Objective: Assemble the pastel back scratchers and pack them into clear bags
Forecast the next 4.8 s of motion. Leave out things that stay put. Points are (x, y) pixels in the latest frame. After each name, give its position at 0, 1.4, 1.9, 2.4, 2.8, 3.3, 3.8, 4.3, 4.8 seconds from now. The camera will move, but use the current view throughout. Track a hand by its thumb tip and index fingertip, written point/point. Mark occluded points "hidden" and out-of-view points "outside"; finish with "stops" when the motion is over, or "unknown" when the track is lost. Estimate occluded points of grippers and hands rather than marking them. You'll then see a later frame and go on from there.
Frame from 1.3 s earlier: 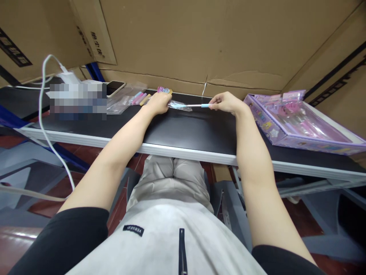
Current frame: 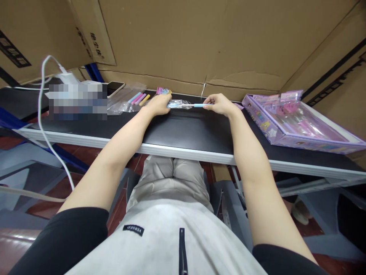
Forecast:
blue back scratcher with handle: (188, 105) (177, 107) (174, 106) (172, 106) (172, 106) (173, 104) (181, 110) (183, 109) (177, 108)
clear plastic bag: (169, 104) (165, 105) (164, 103) (165, 104) (165, 104) (171, 101) (181, 108) (183, 108) (178, 107)
left hand: (166, 108)/(170, 103) (172, 108)/(176, 105) (169, 107)/(174, 104) (170, 108)/(176, 106) (172, 108)/(177, 107) (177, 109)/(185, 106) (180, 115)/(185, 110) (177, 114)/(187, 113) (174, 111)/(179, 110)
right hand: (197, 110)/(202, 107) (186, 110)/(190, 108) (191, 110)/(192, 110) (188, 112)/(188, 111) (187, 115)/(189, 113) (179, 123)/(187, 122) (176, 120)/(184, 122) (182, 117)/(184, 119) (191, 118)/(188, 115)

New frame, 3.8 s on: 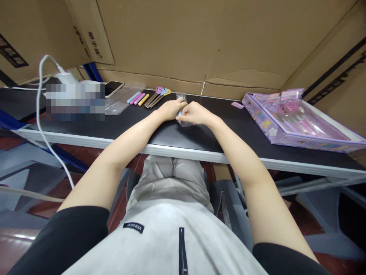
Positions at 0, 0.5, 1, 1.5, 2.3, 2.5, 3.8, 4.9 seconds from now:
blue back scratcher with handle: (180, 109) (182, 108) (176, 107) (176, 107) (172, 108) (171, 108) (168, 108) (168, 108)
clear plastic bag: (181, 107) (183, 107) (177, 107) (177, 107) (174, 107) (173, 107) (169, 107) (169, 108)
small purple header card: (237, 105) (237, 105) (237, 105) (237, 105) (237, 105) (237, 105) (236, 103) (229, 102)
left hand: (179, 114)/(184, 110) (176, 113)/(186, 112) (174, 110)/(179, 109) (169, 111)/(177, 107) (160, 111)/(171, 108) stops
right hand: (176, 119)/(183, 122) (181, 117)/(183, 119) (191, 118)/(188, 115) (190, 118)/(187, 114) (192, 116)/(188, 114) (201, 105)/(196, 104) (239, 106)/(241, 103) (228, 98)/(233, 95)

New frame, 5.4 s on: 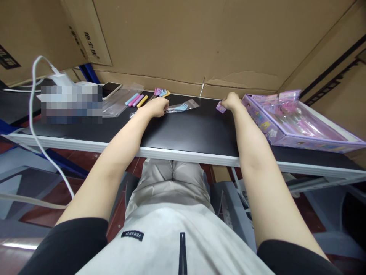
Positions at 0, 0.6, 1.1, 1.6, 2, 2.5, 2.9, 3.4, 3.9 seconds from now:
blue back scratcher with handle: (168, 110) (169, 111) (170, 112) (170, 112) (168, 111) (159, 112) stops
clear plastic bag: (169, 110) (170, 110) (170, 112) (170, 112) (168, 111) (163, 112) stops
small purple header card: (223, 103) (216, 103) (198, 106) (205, 102) (206, 101) (205, 101) (203, 102) (201, 104) (198, 107)
left hand: (159, 113)/(167, 111) (158, 113)/(167, 111) (161, 114)/(170, 113) (160, 113)/(169, 112) (163, 113)/(169, 111) (198, 116)/(198, 102) (196, 116)/(197, 105) stops

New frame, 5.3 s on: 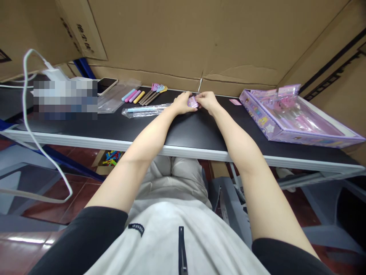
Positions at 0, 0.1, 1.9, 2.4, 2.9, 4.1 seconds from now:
blue back scratcher with handle: (153, 109) (157, 109) (169, 87) (161, 87) (163, 93) (162, 91)
clear plastic bag: (158, 109) (161, 109) (170, 84) (158, 85) (160, 92) (160, 90)
small purple header card: (193, 102) (194, 102) (178, 47) (130, 67) (131, 77) (132, 72)
left hand: (193, 111)/(192, 96) (192, 112)/(191, 95) (172, 91)/(169, 87) (167, 87)/(161, 81) (150, 77)/(150, 81) (150, 78)/(150, 78)
right hand: (194, 100)/(194, 99) (198, 99)/(196, 99) (191, 92)/(189, 89) (180, 106)/(182, 106) (188, 107)/(187, 107) (187, 108)/(186, 108)

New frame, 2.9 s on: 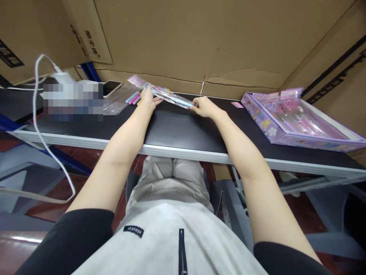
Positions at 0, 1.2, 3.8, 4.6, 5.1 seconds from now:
left hand: (153, 80)/(153, 85) (153, 81)/(153, 81) (173, 102)/(174, 103) (173, 104)/(176, 108) (156, 96)/(153, 92)

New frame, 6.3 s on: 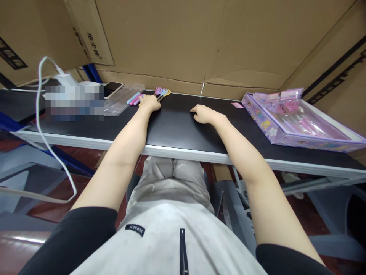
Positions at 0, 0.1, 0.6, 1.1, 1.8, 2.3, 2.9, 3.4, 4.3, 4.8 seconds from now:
metal scratcher shaft with blue claw: (157, 97) (157, 97) (156, 97) (161, 95) (193, 106) (191, 107) (191, 108) (192, 108) (198, 106) (195, 105)
light blue handle grip: (133, 99) (133, 99) (133, 99) (133, 99) (133, 99) hidden hidden hidden (168, 101) (165, 100)
left hand: (158, 107)/(154, 102) (158, 108)/(154, 102) (159, 103)/(155, 99) (159, 99)/(157, 97) (171, 96)/(172, 93) (147, 99)/(135, 95) (151, 98)/(142, 96) (150, 99)/(143, 95) (161, 98)/(163, 99) (157, 97)/(159, 95)

